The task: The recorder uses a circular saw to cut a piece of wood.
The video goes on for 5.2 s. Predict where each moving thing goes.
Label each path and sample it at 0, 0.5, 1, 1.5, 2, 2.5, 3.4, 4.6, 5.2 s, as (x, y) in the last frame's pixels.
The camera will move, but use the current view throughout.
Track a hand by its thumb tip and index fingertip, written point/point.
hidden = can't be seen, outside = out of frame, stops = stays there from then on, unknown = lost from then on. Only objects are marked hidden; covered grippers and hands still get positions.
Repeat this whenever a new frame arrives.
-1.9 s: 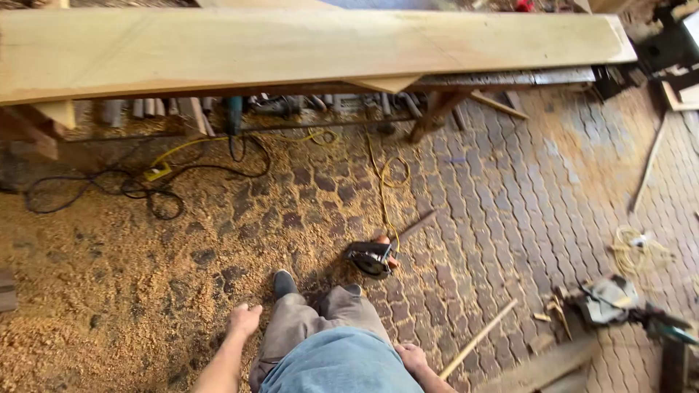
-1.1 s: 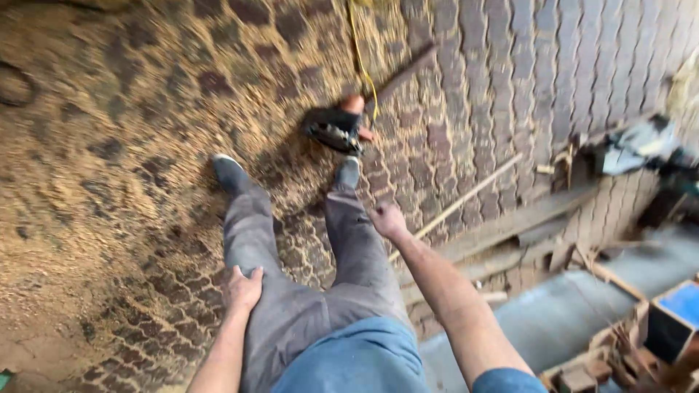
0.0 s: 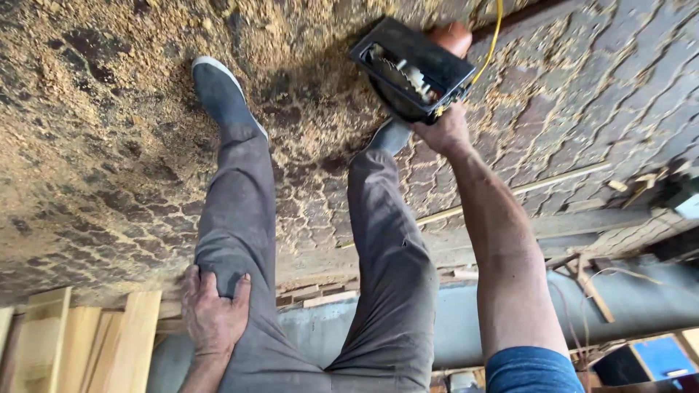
orange and silver circular saw: (418, 68) (367, 115) (241, 289) outside hidden hidden hidden hidden hidden
left hand: (246, 279)/(213, 276) (251, 264)/(224, 250) (170, 339)/(194, 297) outside unknown
right hand: (410, 126)/(428, 109) (370, 153)/(370, 156) (282, 335)/(283, 308) outside unknown

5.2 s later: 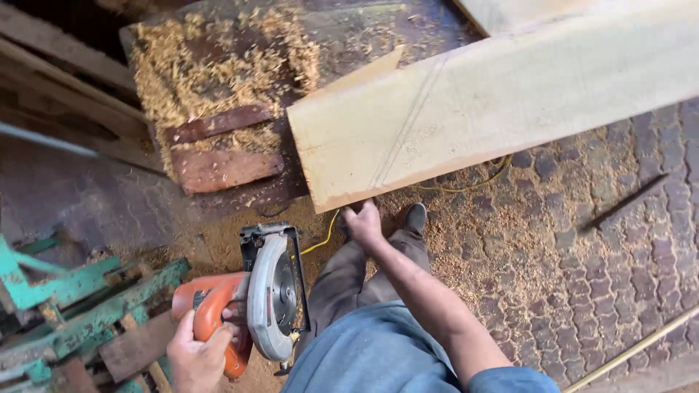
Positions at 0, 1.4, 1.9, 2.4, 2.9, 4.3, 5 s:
orange and silver circular saw: (247, 300) (337, 219) (339, 218) (341, 213) (345, 210) (356, 199) (363, 195)
small triangular wood piece: (363, 76) (401, 87) stops
left hand: (229, 326)/(223, 309) (324, 239)/(316, 232) (324, 236)/(317, 227) (327, 229)/(319, 224) (332, 220)/(325, 211) (340, 210)/(336, 199) (348, 203)/(344, 193)
right hand: (342, 206)/(342, 202) (506, 124)/(485, 147) (505, 121)/(488, 149) (501, 123)/(487, 150) (503, 129)/(483, 145) (501, 134)/(486, 161) (502, 141)/(481, 163)

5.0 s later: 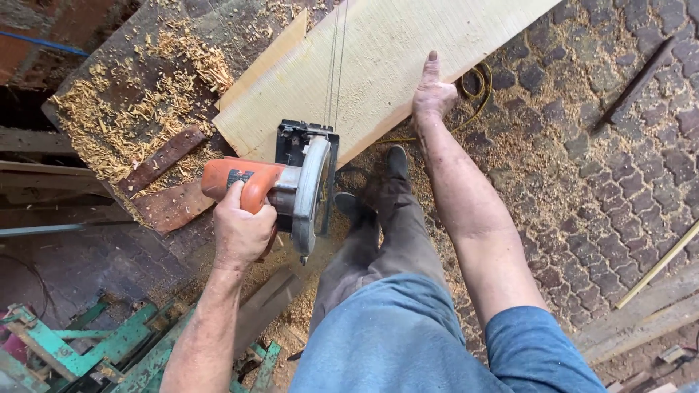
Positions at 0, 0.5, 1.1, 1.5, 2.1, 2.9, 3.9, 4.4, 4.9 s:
orange and silver circular saw: (281, 186) (279, 181) (278, 175) (279, 180) (276, 190) (278, 202) (277, 201) (279, 196) (279, 182)
left hand: (266, 202)/(260, 193) (266, 196)/(259, 190) (263, 189)/(259, 181) (266, 196)/(260, 186) (263, 210)/(258, 200) (266, 224)/(258, 215) (268, 224)/(261, 218) (269, 216)/(262, 210) (267, 198)/(262, 189)
right hand: (433, 50)/(425, 84) (432, 58)/(428, 94) (431, 60)/(427, 99) (432, 59)/(429, 97) (428, 53)/(425, 91) (428, 45)/(429, 82) stops

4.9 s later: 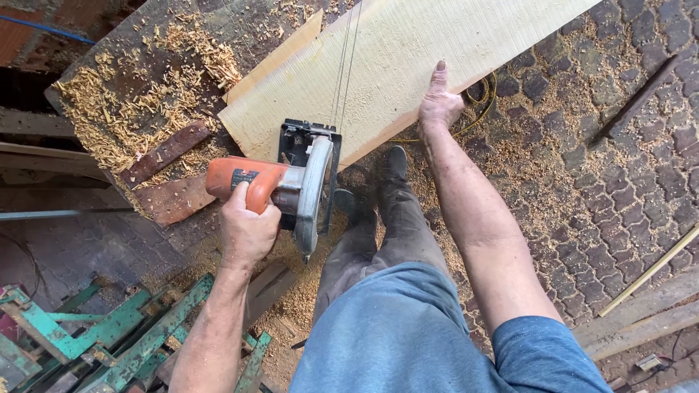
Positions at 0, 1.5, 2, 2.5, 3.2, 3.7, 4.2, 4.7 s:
orange and silver circular saw: (283, 186) (291, 156) (291, 149) (291, 142) (291, 165) (289, 170) (292, 160) (294, 151)
left hand: (270, 201)/(266, 192) (276, 165)/(274, 150) (277, 159)/(276, 141) (276, 150)/(276, 135) (275, 181)/(271, 164) (274, 187)/(270, 177) (278, 171)/(274, 158) (280, 159)/(278, 140)
right hand: (442, 61)/(437, 98) (444, 66)/(437, 104) (441, 67)/(432, 106) (442, 71)/(435, 109) (443, 68)/(434, 105) (444, 72)/(434, 106) (445, 72)/(437, 100) (440, 76)/(432, 113)

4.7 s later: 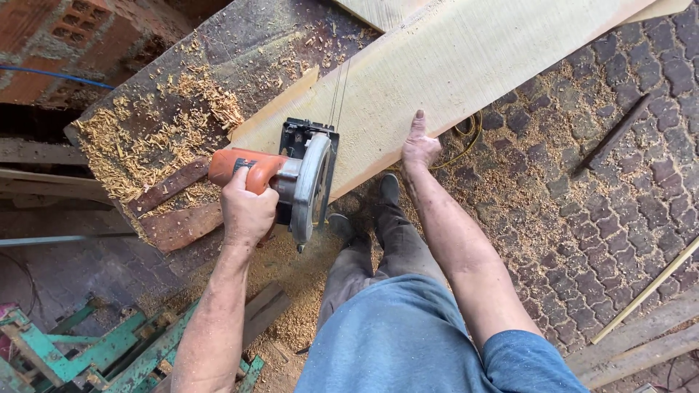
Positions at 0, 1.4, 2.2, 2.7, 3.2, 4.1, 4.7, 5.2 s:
orange and silver circular saw: (282, 178) (289, 157) (292, 135) (292, 122) (293, 105) (300, 72) (271, 84) (260, 266)
left hand: (269, 185)/(268, 169) (274, 161)/(274, 141) (279, 140)/(276, 120) (278, 124)/(276, 106) (279, 105)/(277, 91) (289, 70)/(287, 47) (250, 88)/(245, 58) (253, 288)/(239, 281)
right hand: (418, 109)/(414, 142) (418, 113)/(416, 146) (419, 113)/(412, 147) (417, 113)/(417, 147) (419, 113)/(415, 143) (429, 110)/(428, 145) (435, 107)/(433, 143) (432, 106)/(427, 117)

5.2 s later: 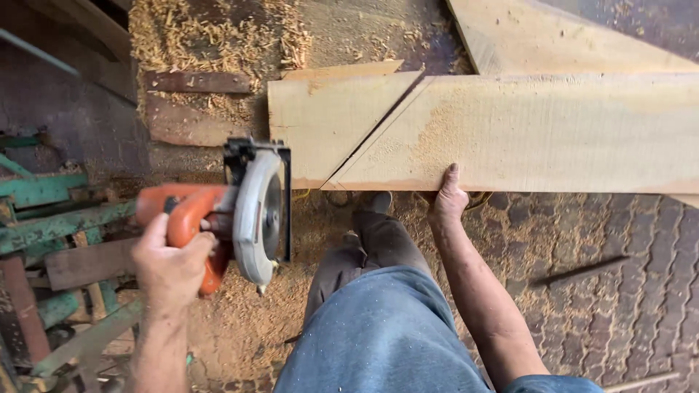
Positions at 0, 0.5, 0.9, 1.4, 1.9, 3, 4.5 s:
orange and silver circular saw: (227, 215) (291, 261) (334, 294) (375, 283) (378, 251) (371, 237) (352, 288)
long pale wooden plank: (524, 133) (537, 139) (546, 155) stops
left hand: (208, 232)/(198, 217) (277, 275)/(268, 265) (319, 323)/(301, 310) (381, 301)/(366, 295) (377, 268)/(366, 263) (369, 251)/(360, 248) (338, 302)/(327, 296)
right hand: (455, 166)/(443, 170) (463, 169)/(449, 178) (467, 197)/(463, 193) (455, 124)/(463, 93) (444, 113)/(461, 95) (443, 108)/(463, 98) (520, 200)/(523, 195)

